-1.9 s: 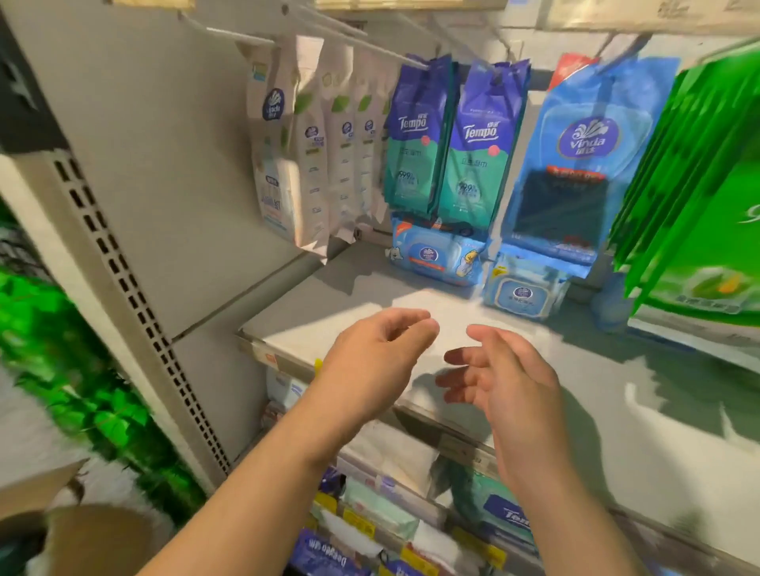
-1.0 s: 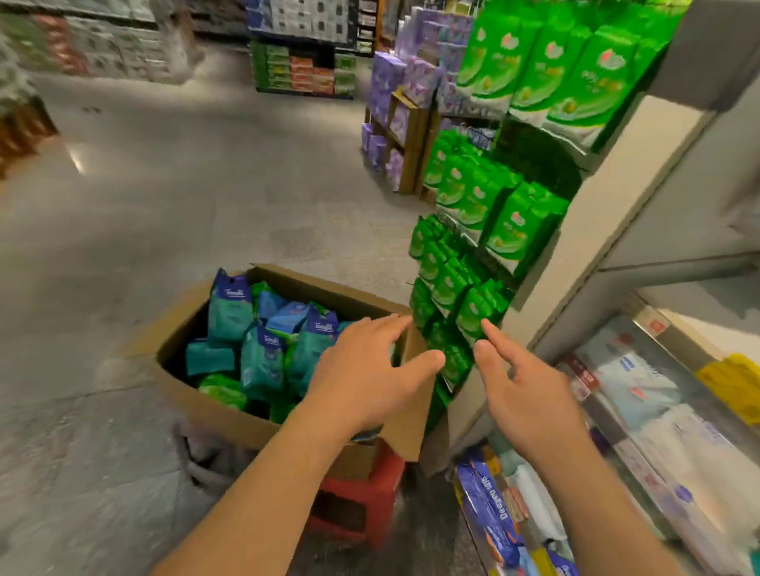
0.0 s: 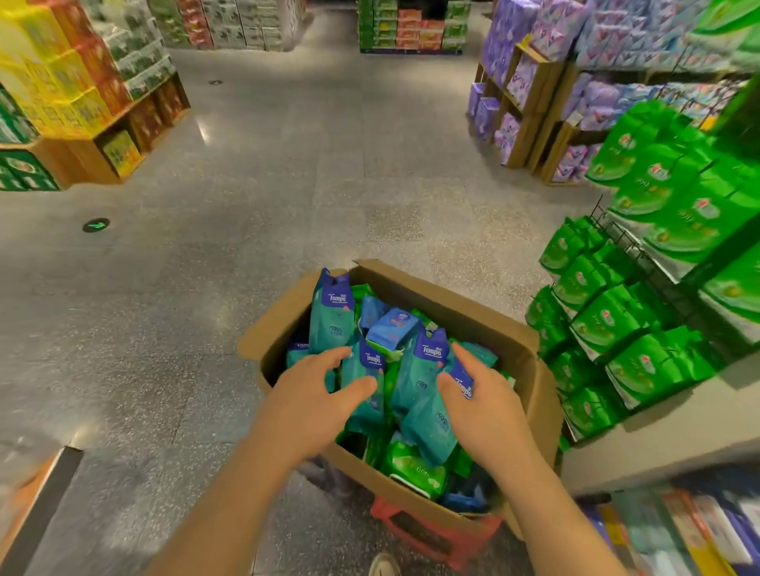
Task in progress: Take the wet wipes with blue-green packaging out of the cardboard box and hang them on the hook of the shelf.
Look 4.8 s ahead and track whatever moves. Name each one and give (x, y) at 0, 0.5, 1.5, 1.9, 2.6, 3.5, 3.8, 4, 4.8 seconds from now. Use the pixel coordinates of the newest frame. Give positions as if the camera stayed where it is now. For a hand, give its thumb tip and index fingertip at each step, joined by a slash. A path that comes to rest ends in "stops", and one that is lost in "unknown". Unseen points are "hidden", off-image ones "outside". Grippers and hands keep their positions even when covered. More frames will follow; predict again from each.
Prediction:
teal and purple Tempo wipes pack: (435, 416) (438, 398) (321, 344) (282, 345) (271, 340) hidden hidden hidden hidden
teal and purple Tempo wipes pack: (420, 368) (420, 368) (418, 366) (414, 366) (253, 336) (264, 338) hidden hidden hidden
teal and purple Tempo wipes pack: (332, 312) (332, 312) (332, 312) (332, 312) (332, 312) (283, 286) (275, 305) (279, 321) (293, 325)
teal and purple Tempo wipes pack: (363, 378) (363, 378) (363, 378) (363, 378) (363, 378) (363, 378) (363, 378) (363, 378) (382, 333)
left hand: (373, 375)/(350, 341) (373, 365)/(369, 355) (330, 345)/(343, 344) (275, 338)/(292, 342) (223, 325)/(255, 328) (235, 307)/(272, 315) (268, 281)/(294, 280) (236, 291)/(283, 298) (256, 284)/(305, 302)
right hand: (441, 371)/(454, 338) (425, 390)/(450, 397) (393, 369)/(420, 368) (384, 370)/(428, 359) (307, 320)/(331, 318) (253, 291)/(281, 251) (216, 294)/(272, 251) (358, 297)/(370, 308) (368, 333)/(379, 337)

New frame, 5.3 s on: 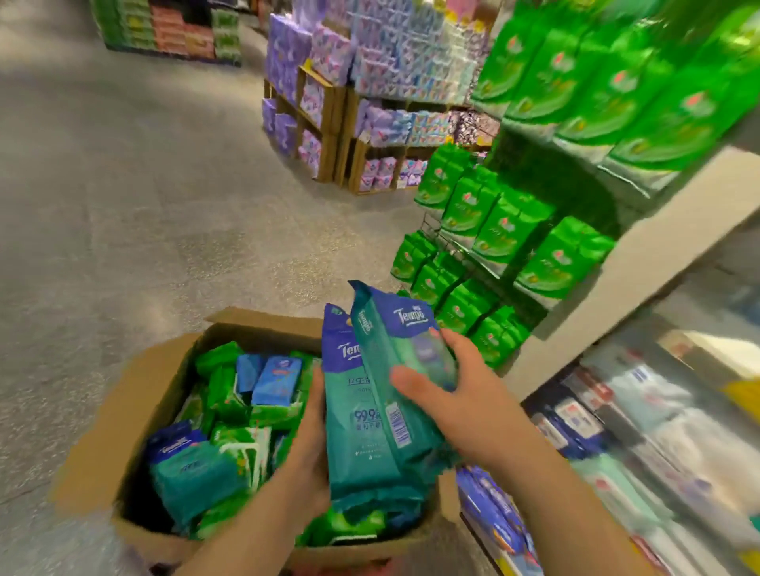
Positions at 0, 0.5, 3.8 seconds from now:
teal and purple Tempo wipes pack: (354, 410) (676, 564) hidden
teal and purple Tempo wipes pack: (404, 374) outside outside
left hand: (328, 367)/(392, 376) (686, 490)/(722, 536) unknown
right hand: (388, 370)/(419, 343) outside outside

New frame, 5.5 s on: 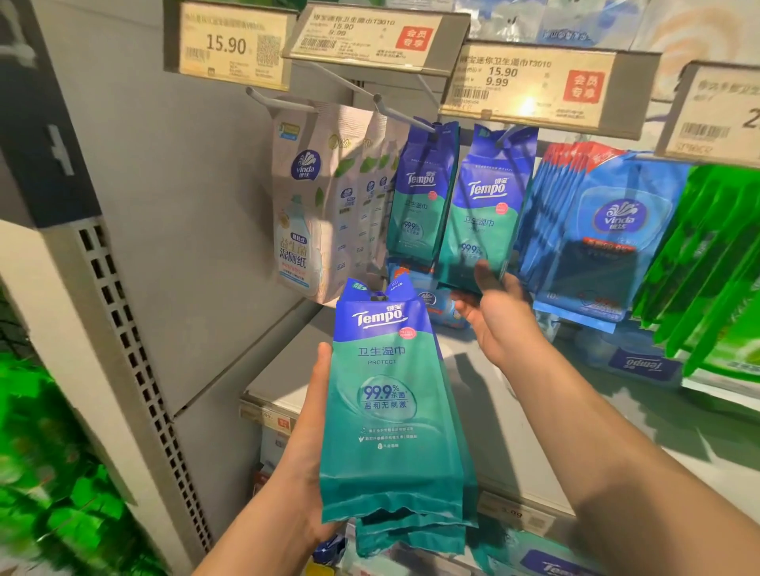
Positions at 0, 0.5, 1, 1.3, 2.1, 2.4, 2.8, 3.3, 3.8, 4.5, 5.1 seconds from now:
teal and purple Tempo wipes pack: hidden hidden (415, 538) (415, 538) (378, 533) (369, 538) (365, 543) (352, 534) (337, 534) (336, 549) (336, 564)
teal and purple Tempo wipes pack: hidden hidden (417, 511) (419, 508) (373, 419) (370, 427) (369, 427) (356, 421) (338, 418) (329, 427) (329, 438)
teal and purple Tempo wipes pack: hidden hidden (390, 409) (404, 415) (444, 350) (383, 265) (386, 232) (383, 231) (394, 215) (404, 202) (411, 203)
teal and purple Tempo wipes pack: (484, 211) (488, 211) (472, 196) stops
right hand: (476, 264)/(476, 270) (482, 276)/(476, 283) (455, 334)/(446, 362) (425, 367)/(437, 398) (458, 359)/(458, 328) (422, 330)/(448, 258) (414, 270)/(437, 225) (402, 308)/(415, 288) (404, 251)/(413, 261) (407, 239)/(424, 261) (419, 306)/(418, 321)

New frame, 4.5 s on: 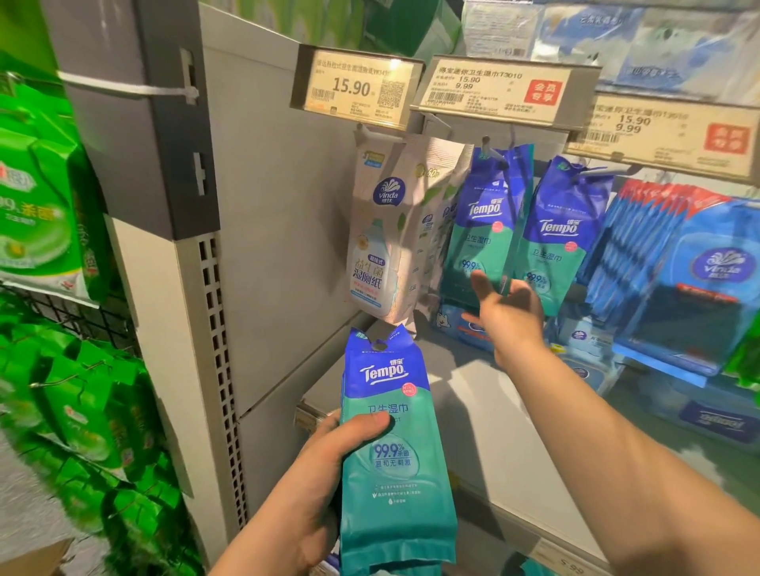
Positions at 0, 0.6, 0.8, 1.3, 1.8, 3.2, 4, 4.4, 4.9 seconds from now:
teal and purple Tempo wipes pack: outside outside outside outside (413, 526) (389, 469) (376, 459) (374, 456) (398, 460)
teal and purple Tempo wipes pack: (395, 449) (398, 461) (400, 457) (433, 467) (474, 470) (489, 270) (480, 246) (480, 241) (478, 236)
left hand: (398, 434)/(389, 420) (377, 405)/(419, 436) (356, 392)/(412, 426) (414, 408)/(424, 426) (440, 444)/(423, 431) (407, 447)/(380, 421) (391, 437)/(370, 415) (390, 436)/(368, 413) (415, 438)/(397, 406)
right hand: (474, 267)/(489, 289) (483, 335)/(480, 350) (456, 372)/(452, 402) (429, 464)/(435, 469) (484, 444)/(477, 469) (486, 330)/(520, 297) (480, 279)/(490, 291) (475, 280)/(489, 300) (482, 326)/(493, 337)

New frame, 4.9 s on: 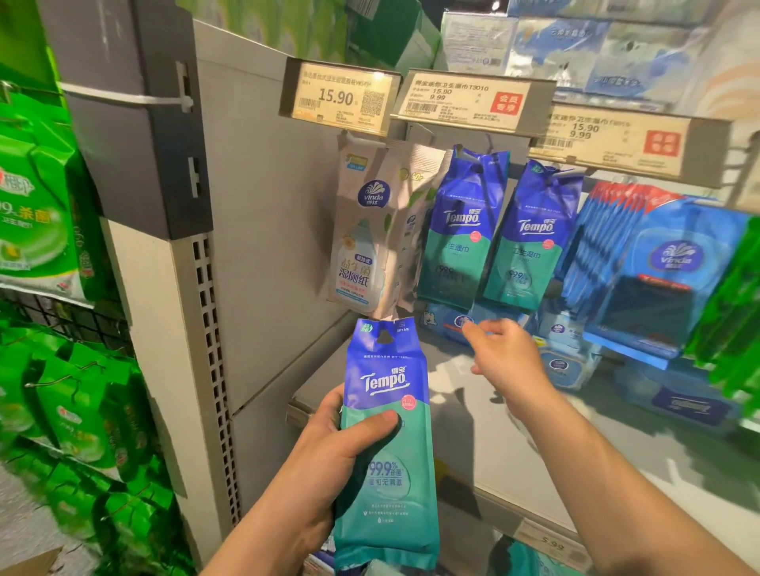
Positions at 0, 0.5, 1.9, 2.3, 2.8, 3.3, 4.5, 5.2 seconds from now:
teal and purple Tempo wipes pack: (386, 445) (447, 427) (576, 295) (545, 282) (530, 255) (530, 249) (549, 265) (549, 265)
left hand: (401, 423)/(384, 396) (443, 398)/(425, 370) (512, 342)/(528, 302) (493, 351)/(501, 336) (500, 300)/(511, 311) (500, 312)/(502, 329) outside/(480, 470) outside
right hand: (465, 320)/(475, 331) (484, 384)/(463, 408) (573, 342)/(555, 332) (530, 355)/(517, 362) (529, 314)/(512, 319) (531, 317)/(517, 329) outside/(593, 537) outside

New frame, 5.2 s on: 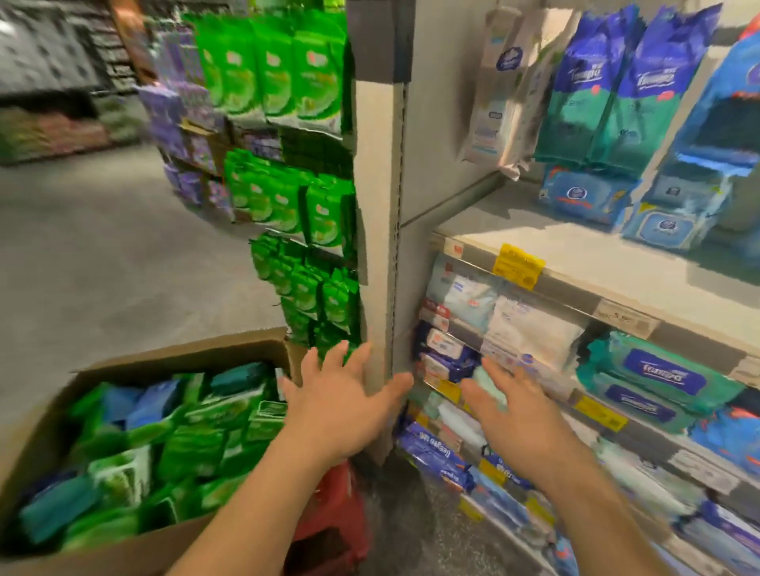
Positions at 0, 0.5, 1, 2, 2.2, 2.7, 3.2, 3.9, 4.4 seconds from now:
teal and purple Tempo wipes pack: (57, 505) (57, 505) (57, 505) (29, 499) (38, 499) (44, 469) (55, 467) (63, 471) (121, 426)
teal and purple Tempo wipes pack: (237, 379) (237, 379) (237, 379) (237, 379) (237, 379) (237, 379) (237, 379) (191, 373) (174, 371)
left hand: (409, 373)/(369, 339) (168, 379)/(159, 363) outside/(20, 396) outside/(1, 512) (6, 496)/(8, 513) (44, 455)/(51, 456) (56, 450)/(63, 449) (61, 453)/(70, 449) (99, 364)/(153, 377)
right hand: (460, 373)/(480, 351) (228, 372)/(272, 346) (106, 397)/(130, 382) (50, 488)/(58, 499) (46, 486)/(58, 502) (54, 470)/(60, 472) (221, 376)/(238, 394) (201, 368)/(187, 364) (180, 391)/(169, 382)

